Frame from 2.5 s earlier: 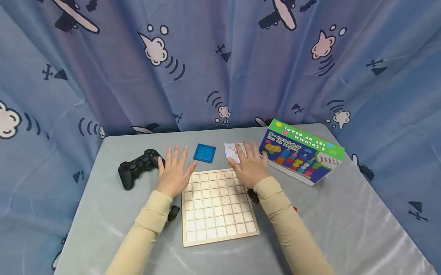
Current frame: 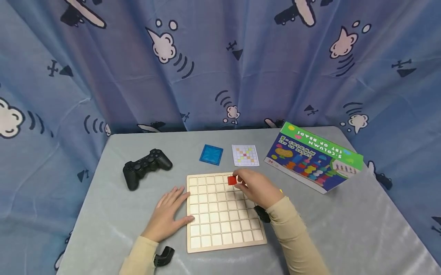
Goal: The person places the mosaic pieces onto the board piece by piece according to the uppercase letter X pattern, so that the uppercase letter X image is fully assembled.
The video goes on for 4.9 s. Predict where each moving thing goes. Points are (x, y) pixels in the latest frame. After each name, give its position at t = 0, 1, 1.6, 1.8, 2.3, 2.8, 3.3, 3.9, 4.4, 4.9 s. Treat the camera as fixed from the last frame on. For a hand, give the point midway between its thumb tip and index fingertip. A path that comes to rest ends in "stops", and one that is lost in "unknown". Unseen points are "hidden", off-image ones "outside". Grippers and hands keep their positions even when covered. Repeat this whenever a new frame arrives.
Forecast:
red square mosaic tile: (232, 180) (202, 188) stops
right hand: (241, 181) (212, 187) (212, 188) (212, 188) (212, 188) (222, 185) (267, 178) (268, 184) stops

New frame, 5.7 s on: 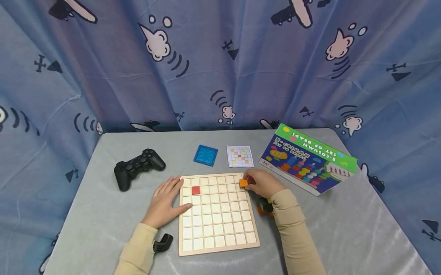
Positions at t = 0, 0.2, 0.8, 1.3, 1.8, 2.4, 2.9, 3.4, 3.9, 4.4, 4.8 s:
orange square mosaic tile: (243, 183) (239, 184) (231, 187) stops
yellow square mosaic tile: (283, 229) (283, 229) (283, 229) (283, 229) (283, 229) (283, 229) (283, 230) (282, 231) (283, 232) (284, 225) (264, 197)
right hand: (252, 183) (248, 184) (240, 187) (239, 187) (246, 187) (281, 212) (285, 226) (286, 232) (287, 233) (290, 226) (274, 203)

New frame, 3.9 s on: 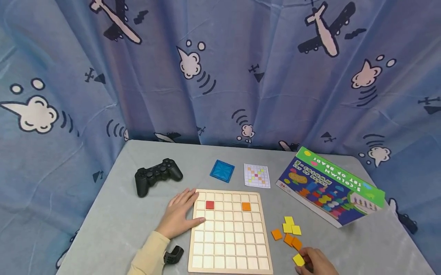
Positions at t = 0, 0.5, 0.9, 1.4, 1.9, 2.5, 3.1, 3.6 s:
yellow square mosaic tile: (298, 260) (301, 252) (281, 219) (238, 208) (220, 212) stops
right hand: (303, 262) (307, 255) (291, 227) (248, 212) (230, 214) (228, 216) (227, 217) (252, 211)

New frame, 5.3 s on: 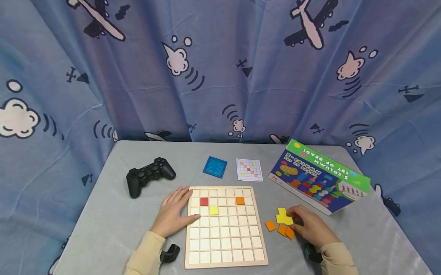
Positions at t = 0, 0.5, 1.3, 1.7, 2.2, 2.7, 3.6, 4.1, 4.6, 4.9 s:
yellow square mosaic tile: (289, 220) (293, 220) (266, 204) (245, 207) (234, 210) stops
right hand: (295, 221) (297, 221) (274, 207) (254, 209) (242, 211) (239, 211) (241, 210) (275, 200) (283, 208) (286, 210)

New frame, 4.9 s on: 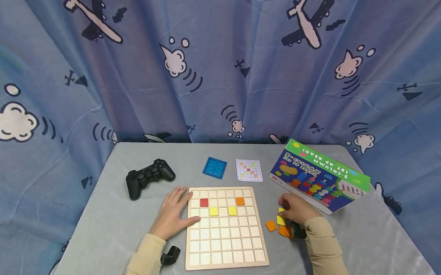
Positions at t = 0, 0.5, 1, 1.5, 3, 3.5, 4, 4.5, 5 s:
yellow square mosaic tile: (281, 211) (282, 210) (279, 208) (253, 200) (224, 220) stops
right hand: (287, 210) (288, 211) (284, 205) (262, 198) (233, 220) (232, 221) (232, 221) (274, 219) (297, 234)

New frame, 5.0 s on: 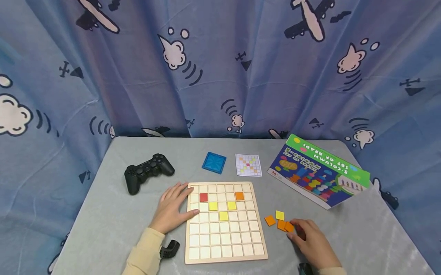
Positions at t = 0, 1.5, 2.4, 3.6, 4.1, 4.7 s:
orange square mosaic tile: (289, 227) (249, 214) (216, 227) stops
right hand: (296, 228) (257, 219) (223, 229) (221, 227) (228, 229) (286, 230)

